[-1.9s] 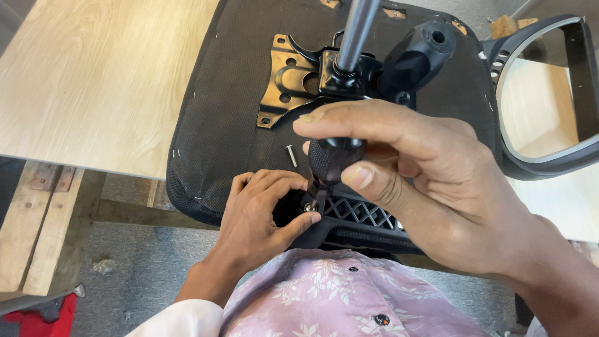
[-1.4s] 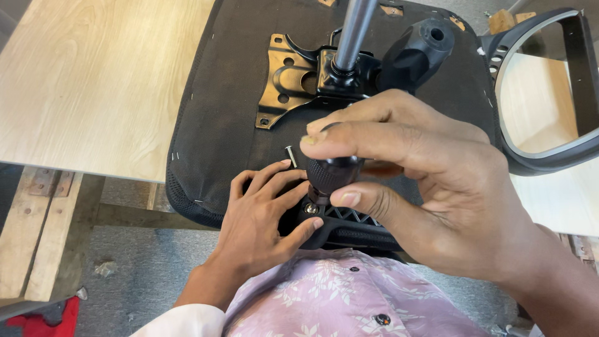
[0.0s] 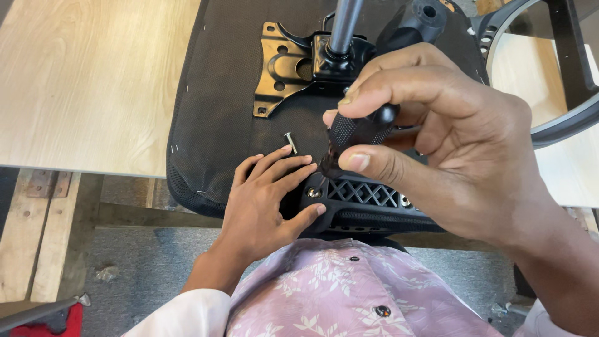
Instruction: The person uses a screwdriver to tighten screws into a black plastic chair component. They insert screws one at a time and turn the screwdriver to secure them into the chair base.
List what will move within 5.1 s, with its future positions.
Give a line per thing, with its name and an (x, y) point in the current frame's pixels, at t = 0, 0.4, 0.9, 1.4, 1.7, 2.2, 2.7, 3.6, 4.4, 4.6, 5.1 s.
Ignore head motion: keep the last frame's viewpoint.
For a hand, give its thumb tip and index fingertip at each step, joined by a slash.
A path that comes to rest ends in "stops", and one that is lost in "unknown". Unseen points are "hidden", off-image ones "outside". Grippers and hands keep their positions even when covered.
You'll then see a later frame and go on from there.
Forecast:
black-handled screwdriver: (348, 139) (346, 137) (346, 147) (355, 150) (348, 154) (363, 141) (355, 145) (350, 151) (345, 142) (348, 140) (349, 145)
silver screw: (314, 193) (313, 196) (315, 200) (332, 204) (333, 200) (327, 201) (316, 204) (316, 205) (315, 204) stops
right hand: (354, 156)/(350, 107) (373, 148)/(353, 91) (363, 157)/(352, 108) (374, 152)/(346, 111) (360, 168)/(345, 127) (364, 153)/(363, 110) (367, 151)/(359, 102) (365, 161)/(350, 109) (376, 150)/(354, 94) (352, 159)/(343, 105) (365, 170)/(349, 107)

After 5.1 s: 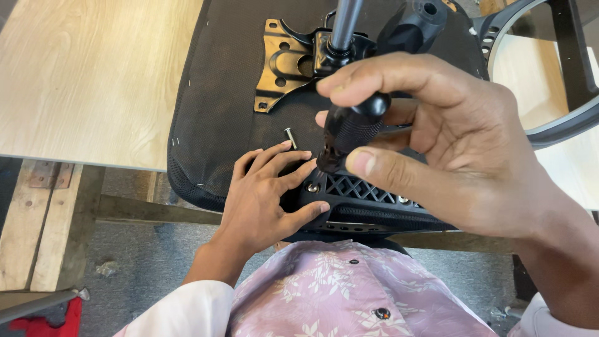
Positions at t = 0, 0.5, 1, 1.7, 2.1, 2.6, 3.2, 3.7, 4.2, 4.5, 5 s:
black-handled screwdriver: (346, 134) (343, 125) (338, 131) (341, 127) (331, 131) (348, 128) (344, 122) (343, 129) (344, 119) (344, 125) (346, 128)
left hand: (325, 210)/(313, 164) (324, 209)/(313, 166) (324, 209)/(310, 168) (326, 211)/(313, 165) (323, 204)/(313, 168) (315, 197)/(316, 168) stops
right hand: (362, 159)/(347, 96) (375, 132)/(354, 78) (367, 142)/(342, 77) (371, 134)/(346, 78) (345, 154)/(355, 116) (350, 148)/(350, 97) (359, 135)/(342, 79) (356, 143)/(338, 103) (348, 139)/(334, 74) (359, 139)/(333, 91) (342, 151)/(323, 80)

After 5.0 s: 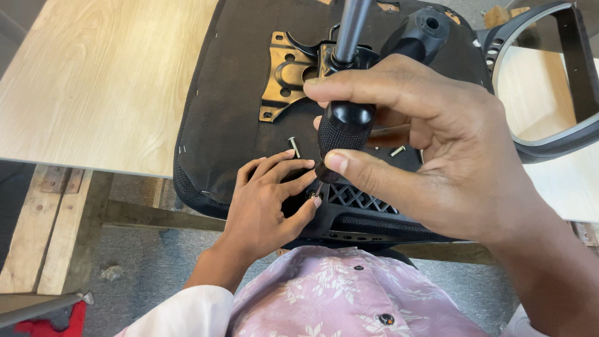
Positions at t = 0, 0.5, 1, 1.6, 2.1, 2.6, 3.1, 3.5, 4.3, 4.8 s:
black-handled screwdriver: (341, 139) (354, 142) (343, 145) (349, 145) (349, 142) (324, 144) (333, 156) (326, 142) (343, 131) (336, 131)
left hand: (314, 204)/(313, 176) (314, 204)/(316, 175) (332, 250)/(313, 173) (330, 240)/(315, 173) stops
right hand: (337, 161)/(319, 92) (344, 156)/(333, 104) (335, 168)/(336, 107) (347, 162)/(355, 119) (359, 149)/(351, 115) (336, 164)/(320, 107) (328, 177)/(327, 134) (342, 157)/(322, 99) (370, 139)/(356, 96) (351, 148)/(341, 88)

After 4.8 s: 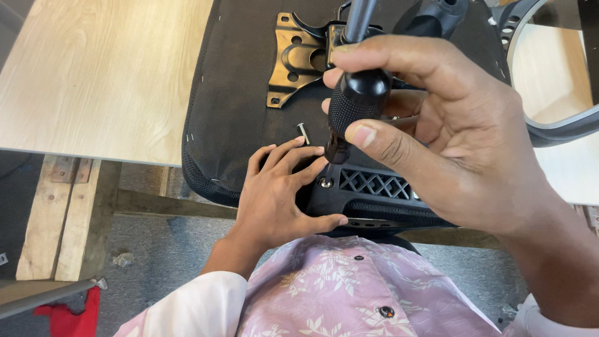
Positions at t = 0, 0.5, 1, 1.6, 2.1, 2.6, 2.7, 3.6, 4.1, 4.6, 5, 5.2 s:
black-handled screwdriver: (349, 114) (340, 129) (353, 132) (365, 122) (378, 116) (408, 120) (395, 130) (372, 159) (362, 170) stops
left hand: (341, 225)/(323, 163) (341, 223)/(319, 169) (341, 221)/(324, 171) (336, 222)/(317, 163) (339, 221)/(320, 158) (340, 225)/(320, 159) (342, 225)/(320, 159) (340, 216)/(321, 158) (318, 181)/(320, 164) stops
right hand: (365, 132)/(355, 68) (338, 153)/(333, 96) (338, 157)/(345, 106) (370, 134)/(366, 93) (378, 123)/(392, 67) (445, 101)/(480, 39) (439, 101)/(461, 54) (409, 134)/(411, 108) (398, 139)/(395, 114) (394, 143)/(391, 115) stops

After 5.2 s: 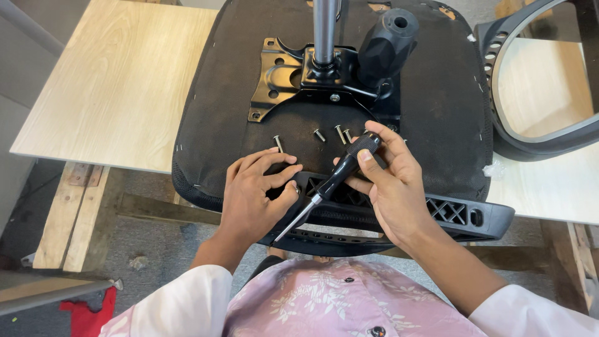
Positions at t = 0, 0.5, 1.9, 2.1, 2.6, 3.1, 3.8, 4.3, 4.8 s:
black-handled screwdriver: (333, 181) (332, 181) (332, 125) (317, 136) (304, 136) (289, 136) (277, 138) (271, 136) (282, 134)
left hand: (292, 187)/(300, 172) (289, 187)/(303, 173) (301, 212)/(303, 178) (302, 211)/(303, 178) (302, 211)/(303, 180) (301, 211)/(304, 179) (297, 204)/(302, 182) (297, 201)/(301, 182) (290, 199)/(304, 179)
right hand: (364, 152)/(364, 126) (361, 151)/(363, 126) (348, 126)/(376, 63) (333, 134)/(357, 71) (316, 141)/(330, 80) (298, 154)/(302, 98) (291, 141)/(277, 106) (279, 151)/(275, 114) (289, 150)/(288, 114)

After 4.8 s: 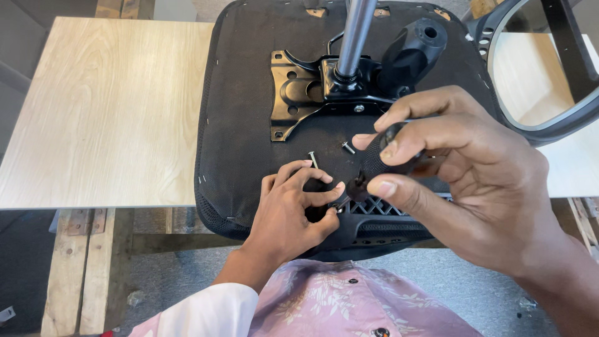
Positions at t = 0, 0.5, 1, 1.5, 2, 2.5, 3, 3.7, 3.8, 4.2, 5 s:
black-handled screwdriver: (377, 165) (380, 173) (379, 172) (380, 173) (382, 180) (377, 174) (383, 168) (374, 170) (373, 166) (387, 168) (382, 165)
right hand: (385, 180)/(387, 144) (400, 181)/(382, 144) (390, 187)/(381, 136) (374, 184)/(373, 147) (398, 195)/(389, 152) (382, 184)/(375, 144) (393, 183)/(388, 135) (377, 187)/(372, 142) (381, 181)/(369, 126) (387, 194)/(413, 149) (384, 187)/(389, 137)

